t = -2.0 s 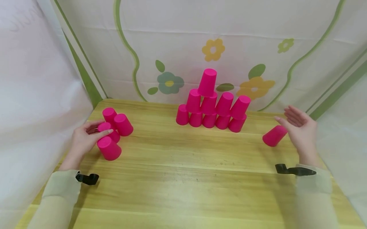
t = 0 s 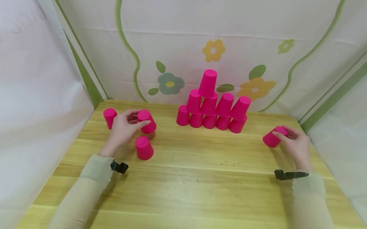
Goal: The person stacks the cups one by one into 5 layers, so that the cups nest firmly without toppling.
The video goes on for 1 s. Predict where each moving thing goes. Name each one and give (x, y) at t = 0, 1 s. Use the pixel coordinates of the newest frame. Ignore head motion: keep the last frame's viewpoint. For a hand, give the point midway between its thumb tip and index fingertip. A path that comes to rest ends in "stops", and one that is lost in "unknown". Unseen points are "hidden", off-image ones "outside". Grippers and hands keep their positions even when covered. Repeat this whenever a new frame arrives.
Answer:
pink plastic cup: (147, 122) (222, 93)
left hand: (145, 116) (220, 87)

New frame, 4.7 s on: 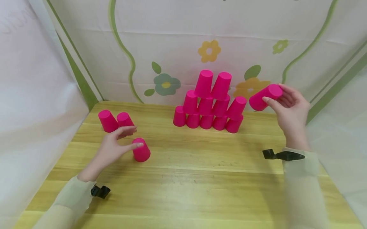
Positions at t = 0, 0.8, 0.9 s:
pink plastic cup: (265, 97) (241, 87) (240, 87)
left hand: (137, 136) (141, 150) (142, 149)
right hand: (274, 91) (246, 78) (245, 78)

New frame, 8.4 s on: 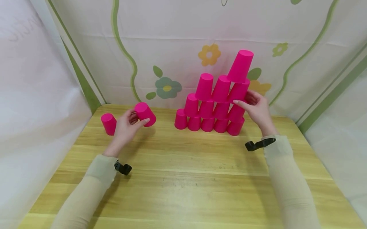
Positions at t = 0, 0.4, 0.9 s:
pink plastic cup: (146, 114) (156, 109) (180, 101)
left hand: (143, 114) (154, 108) (180, 101)

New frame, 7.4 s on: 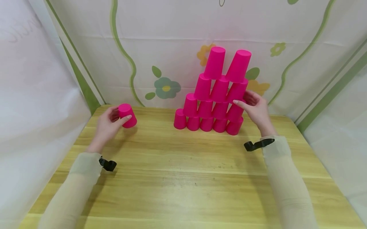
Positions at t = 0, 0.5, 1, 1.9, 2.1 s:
pink plastic cup: (127, 116) (155, 119) (185, 126) (213, 123) (219, 117)
left hand: (123, 111) (155, 114) (187, 121) (215, 117) (221, 109)

